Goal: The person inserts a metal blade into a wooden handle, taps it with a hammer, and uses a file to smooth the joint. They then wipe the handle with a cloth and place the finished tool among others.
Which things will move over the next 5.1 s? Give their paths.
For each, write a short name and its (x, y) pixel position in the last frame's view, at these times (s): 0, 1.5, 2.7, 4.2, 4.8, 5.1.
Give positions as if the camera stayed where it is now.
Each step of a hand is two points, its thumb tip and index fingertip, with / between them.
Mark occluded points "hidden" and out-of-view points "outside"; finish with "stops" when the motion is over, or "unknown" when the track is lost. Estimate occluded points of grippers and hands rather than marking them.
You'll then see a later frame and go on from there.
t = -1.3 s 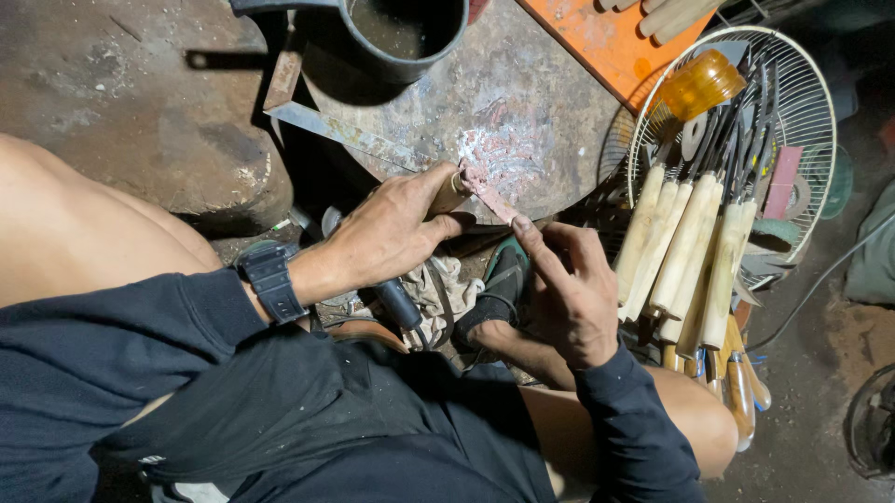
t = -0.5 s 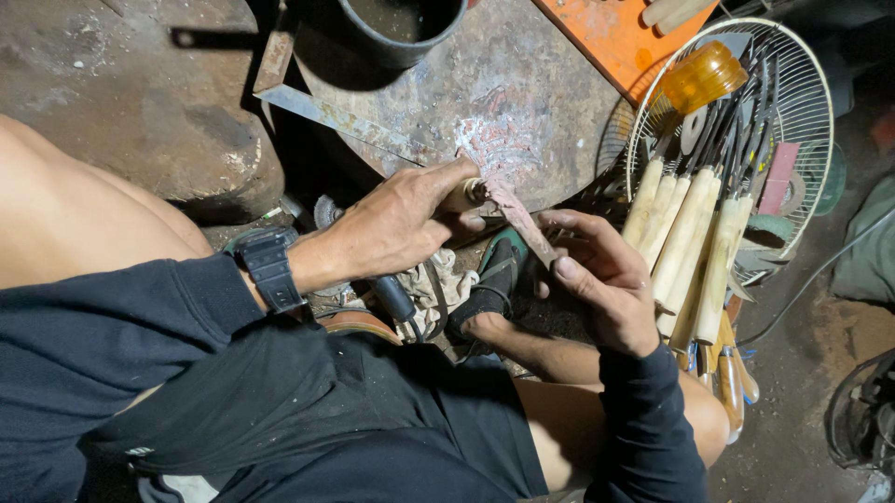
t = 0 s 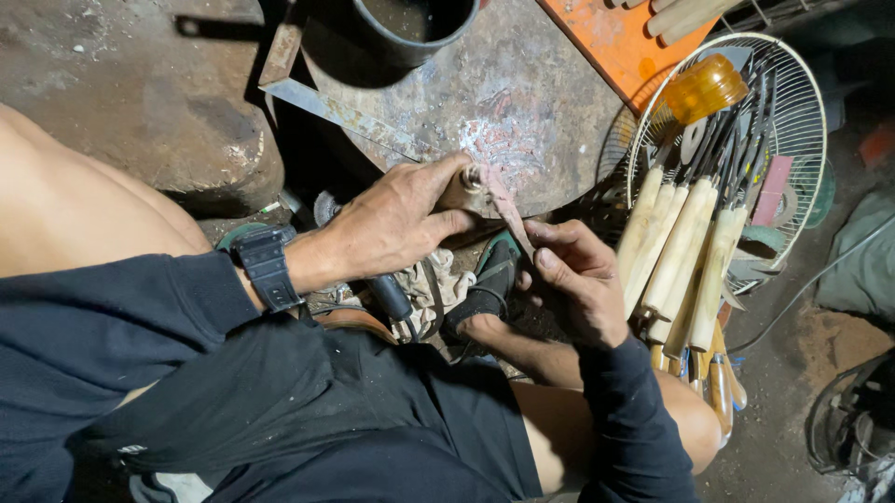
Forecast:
pale wooden handle with metal ferrule: (463, 189) (429, 154) (417, 148) (421, 147) stops
flat putty applicator stick: (512, 219) (551, 184) (534, 177) (502, 175) (491, 169) (525, 157)
left hand: (478, 217)/(480, 178) (459, 179)/(440, 147) (450, 176)/(434, 142) (455, 170)/(436, 130) (455, 174)/(441, 136) (455, 179)/(436, 142)
right hand: (542, 255)/(534, 232) (550, 210)/(563, 187) (545, 208)/(545, 196) (521, 196)/(517, 179) (530, 197)/(516, 174) (550, 189)/(540, 169)

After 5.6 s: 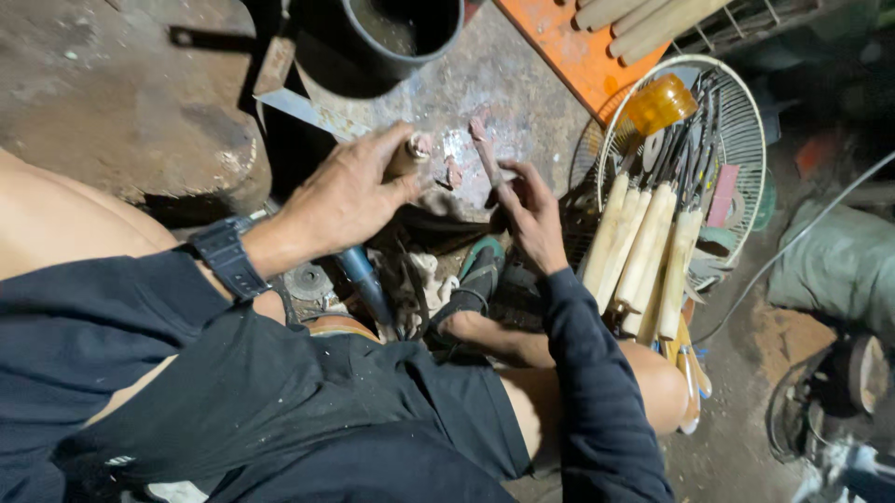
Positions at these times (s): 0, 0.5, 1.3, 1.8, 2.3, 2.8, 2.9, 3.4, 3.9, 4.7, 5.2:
pale wooden handle with metal ferrule: (408, 158) (436, 179) (430, 181) (437, 187) (447, 200) (418, 178) (420, 161) (439, 187) (446, 203) (489, 170) (481, 179)
flat putty applicator stick: (488, 158) (489, 183) (470, 191) (497, 194) (482, 192) (521, 170) stops
left hand: (427, 180)/(433, 140) (439, 213)/(444, 149) (435, 214)/(430, 160) (432, 219)/(439, 175) (440, 231)/(415, 237) (444, 198)/(413, 204) (428, 183)/(409, 183) (450, 210)/(435, 175) (481, 202)/(468, 146) (494, 203)/(503, 146) (485, 203)/(498, 170)
right hand: (501, 190)/(500, 169) (502, 228)/(504, 195) (486, 230)/(492, 208) (521, 235)/(518, 209) (491, 236)/(496, 213) (523, 215)/(538, 198) (526, 209)/(546, 196) (493, 87)/(486, 60) (439, 19)/outside (499, 252)/(549, 177) (489, 250)/(546, 181)

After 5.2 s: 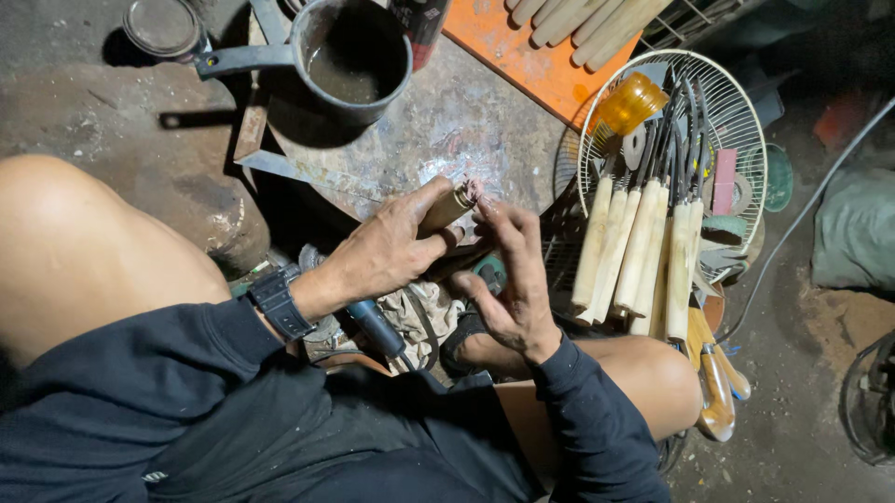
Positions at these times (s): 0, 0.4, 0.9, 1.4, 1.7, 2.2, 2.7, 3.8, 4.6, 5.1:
pale wooden handle with metal ferrule: (439, 214) (415, 224) (432, 225) (423, 231) (429, 242) (427, 251) (425, 262) (431, 273) (428, 252) (429, 221)
left hand: (445, 235)/(455, 204) (426, 242)/(451, 203) (440, 251)/(461, 220) (434, 246)/(434, 244) (453, 263)/(467, 249) (425, 269)/(450, 268) (452, 297)/(440, 287) (441, 303)/(446, 298) (448, 276)/(452, 274) (430, 247)/(434, 201)
right hand: (457, 277)/(488, 205) (469, 269)/(494, 215) (464, 288)/(479, 215) (485, 271)/(489, 220) (492, 270)/(466, 227) (458, 284)/(464, 246) (496, 290)/(468, 245) (517, 288)/(489, 238) (525, 280)/(526, 209) (447, 296)/(468, 202)

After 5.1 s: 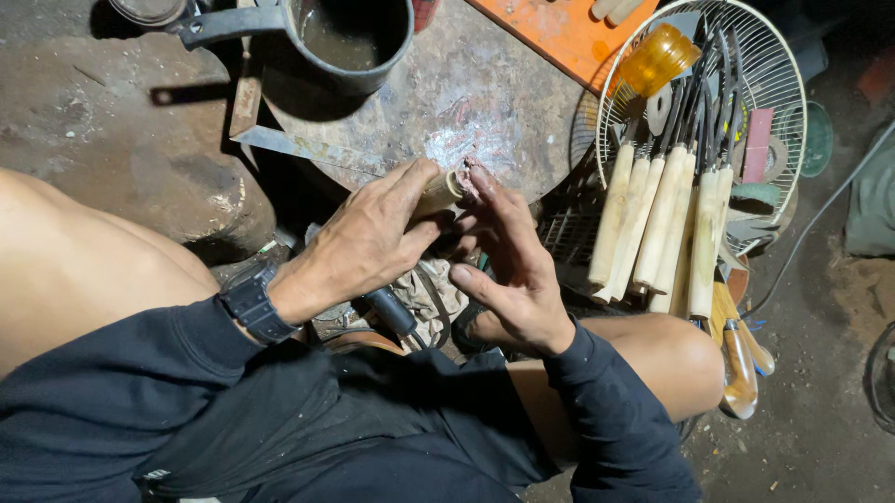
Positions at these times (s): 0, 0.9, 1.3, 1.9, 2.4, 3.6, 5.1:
pale wooden handle with metal ferrule: (434, 198) (412, 168) (413, 182) (425, 206) (439, 200) (389, 203) (377, 202)
left hand: (435, 226)/(439, 176) (424, 191)/(402, 157) (443, 201)/(433, 153) (414, 237)/(437, 199) (440, 224)/(442, 207) (410, 209)/(406, 208) (416, 210)/(410, 198)
right hand: (453, 278)/(475, 178) (523, 202)/(503, 165) (495, 201)/(489, 160) (467, 240)/(466, 197) (482, 248)/(478, 208) (473, 322)/(466, 281) (357, 173)/(361, 138)

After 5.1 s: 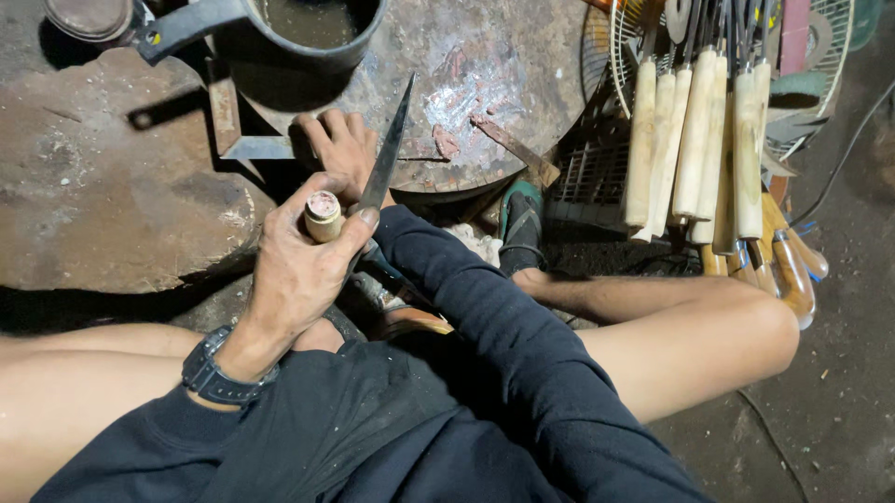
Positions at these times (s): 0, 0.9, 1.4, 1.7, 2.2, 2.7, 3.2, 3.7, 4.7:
pale wooden handle with metal ferrule: (323, 218) (346, 219) (335, 217) (338, 215) (340, 208) (347, 209) (347, 211) (336, 208) (372, 278)
flat putty applicator stick: (515, 148) (491, 142) (504, 131) (464, 154) (457, 182) (464, 164) (468, 175) (479, 171) (441, 204)
curved metal sickle blade: (380, 175) (382, 178) (371, 187) (371, 191) (371, 183) (380, 186) (377, 191) (358, 229) (366, 268)
left hand: (373, 217)/(363, 202) (379, 210)/(369, 188) (370, 215)/(356, 213) (372, 218)/(365, 210) (371, 211)/(358, 206) (374, 214)/(362, 215) (372, 217)/(365, 223) (375, 223)/(374, 223) (399, 215)/(403, 225)
right hand: (306, 161)/(300, 118) (512, 170)/(523, 140) (529, 164)/(520, 129) (507, 189)/(483, 152) (511, 200)/(472, 178) (510, 191)/(483, 172) (525, 208)/(488, 171) (501, 196)/(486, 181) (458, 239)/(455, 221)

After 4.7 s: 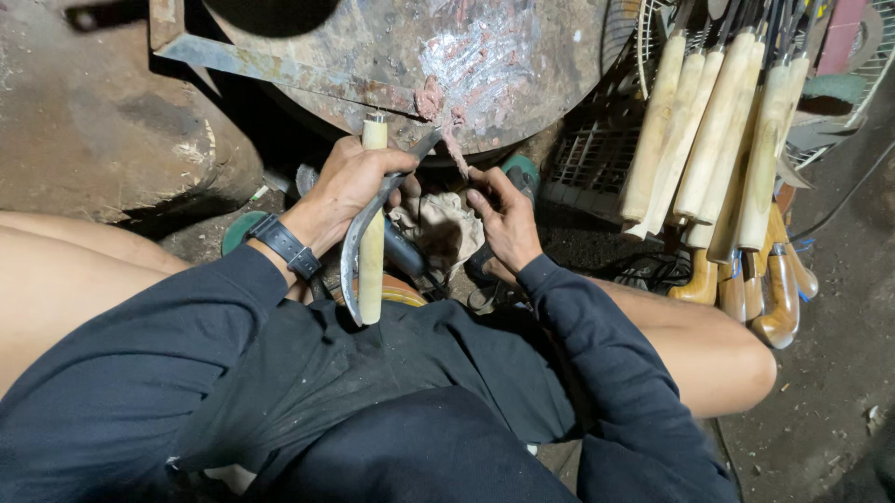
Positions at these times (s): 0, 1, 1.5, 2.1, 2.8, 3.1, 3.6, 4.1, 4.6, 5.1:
pale wooden handle with metal ferrule: (372, 224) (373, 222) (375, 220) (369, 219) (399, 157) (397, 159) (312, 159) (308, 146) (305, 139) (301, 137)
flat putty applicator stick: (457, 155) (483, 138) (464, 156) (472, 152) (467, 156) (458, 157) (481, 144) (464, 144) stops
curved metal sickle blade: (366, 212) (365, 209) (363, 204) (360, 209) (299, 201) (292, 200) (297, 218) (302, 209) stops
left hand: (410, 158)/(413, 171) (410, 154)/(412, 167) (409, 150)/(411, 161) (410, 154)/(408, 163) (420, 168)/(423, 141) (402, 175)/(421, 148) (394, 172)/(403, 176) (400, 171)/(399, 177) stops
right hand: (470, 197)/(470, 176) (492, 167)/(493, 156) (476, 185)/(476, 175) (486, 186)/(491, 173) (479, 181)/(475, 171) (478, 191)/(480, 174) (507, 184)/(501, 159) (504, 193)/(487, 157) (485, 173)/(487, 161) (486, 184)/(489, 174)

